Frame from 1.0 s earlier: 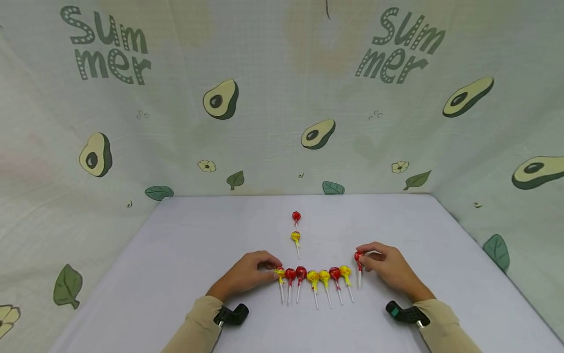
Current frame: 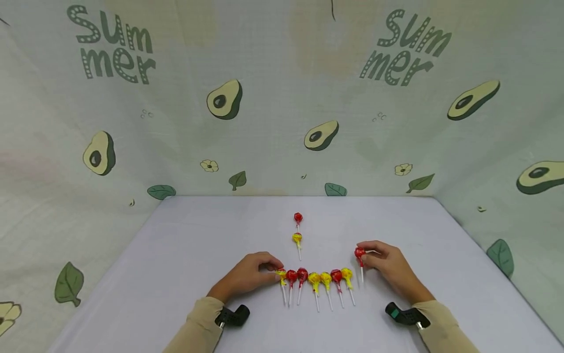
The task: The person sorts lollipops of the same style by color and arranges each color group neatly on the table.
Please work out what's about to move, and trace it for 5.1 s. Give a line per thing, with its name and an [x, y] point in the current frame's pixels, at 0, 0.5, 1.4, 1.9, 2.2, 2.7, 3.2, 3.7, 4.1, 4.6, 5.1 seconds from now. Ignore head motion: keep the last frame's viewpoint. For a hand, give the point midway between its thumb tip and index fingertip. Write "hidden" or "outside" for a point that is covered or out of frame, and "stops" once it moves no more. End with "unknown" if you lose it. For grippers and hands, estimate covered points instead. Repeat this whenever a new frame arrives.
red lollipop: [360, 257] [355, 250] [343, 233] [338, 224] [335, 221] [328, 218] [324, 218] [319, 218] [314, 217] [310, 219] [307, 219]
right hand: [363, 255] [359, 247] [345, 229] [341, 219] [338, 217] [331, 214] [327, 214] [322, 215] [317, 214] [312, 217] [310, 217]

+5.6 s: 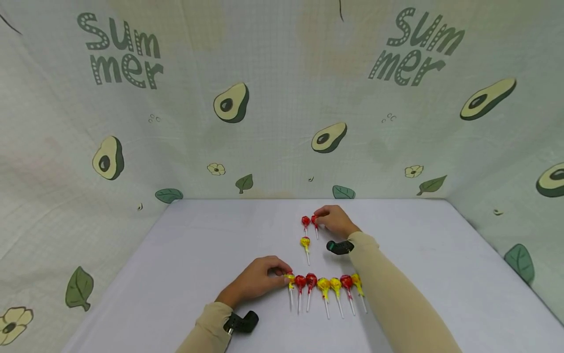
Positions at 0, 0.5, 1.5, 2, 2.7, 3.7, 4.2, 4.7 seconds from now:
yellow lollipop: [291, 281] [291, 281] [291, 281] [291, 281] [291, 281] [289, 277] [289, 268] [297, 263]
left hand: [293, 281] [293, 281] [292, 281] [292, 281] [292, 281] [290, 276] [289, 268] [298, 261]
right hand: [317, 220] [317, 221] [339, 227] [350, 242] [358, 260] [359, 275] stops

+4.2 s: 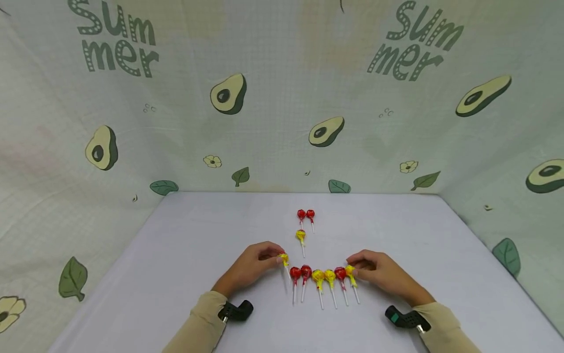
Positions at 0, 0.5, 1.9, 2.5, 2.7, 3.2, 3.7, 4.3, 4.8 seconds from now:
yellow lollipop: [285, 261] [293, 256] [312, 231] [315, 228] [315, 227] [315, 229] [315, 231] stops
left hand: [285, 261] [294, 254] [315, 229] [318, 226] [319, 226] [319, 229] [318, 231] stops

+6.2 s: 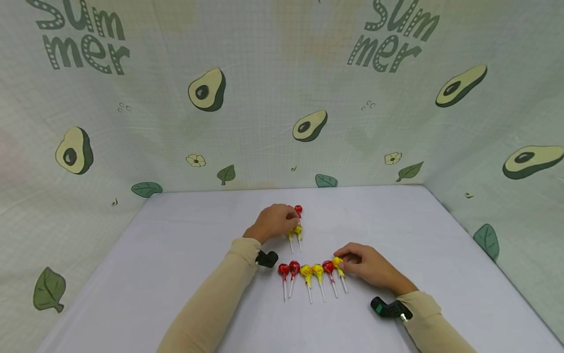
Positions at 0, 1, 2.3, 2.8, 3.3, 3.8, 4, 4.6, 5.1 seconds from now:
yellow lollipop: [338, 265] [338, 265] [338, 265] [338, 265] [341, 259] [342, 251] [341, 246] [336, 233] [332, 225]
left hand: [299, 224] [281, 250] [283, 268] [283, 270] stops
right hand: [339, 265] [340, 265] [341, 265] [341, 267] [344, 260] [345, 250] [345, 246] [340, 231] [335, 222]

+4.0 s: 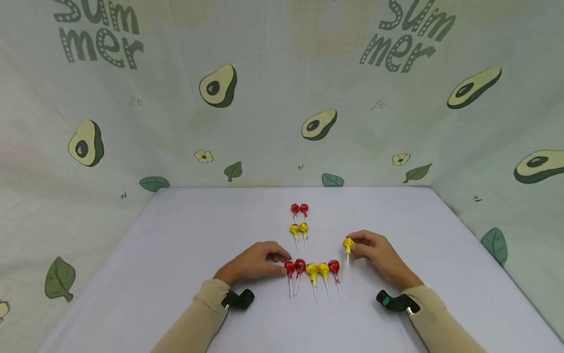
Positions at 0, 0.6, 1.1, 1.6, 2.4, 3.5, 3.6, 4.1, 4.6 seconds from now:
yellow lollipop: [348, 246] [343, 233] [338, 224] [333, 217] [327, 211] [316, 208] stops
right hand: [352, 246] [347, 231] [342, 222] [337, 213] [331, 206] [319, 205] stops

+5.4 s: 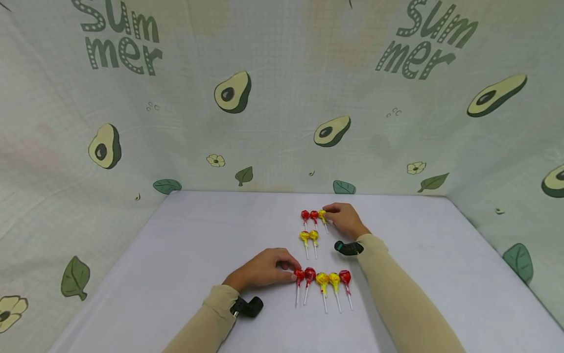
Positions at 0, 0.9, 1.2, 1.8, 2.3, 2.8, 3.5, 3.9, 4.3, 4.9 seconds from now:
red lollipop: [299, 277] [299, 277] [299, 277] [299, 277] [298, 274] [295, 269] [296, 263] [299, 260] [301, 259] [301, 251]
left hand: [301, 278] [300, 278] [300, 278] [299, 278] [298, 275] [296, 271] [296, 264] [299, 261] [302, 259] [303, 251]
right hand: [326, 214] [327, 214] [329, 213] [339, 216] [346, 225] [351, 246] [353, 262] [349, 269] [348, 271] [347, 276]

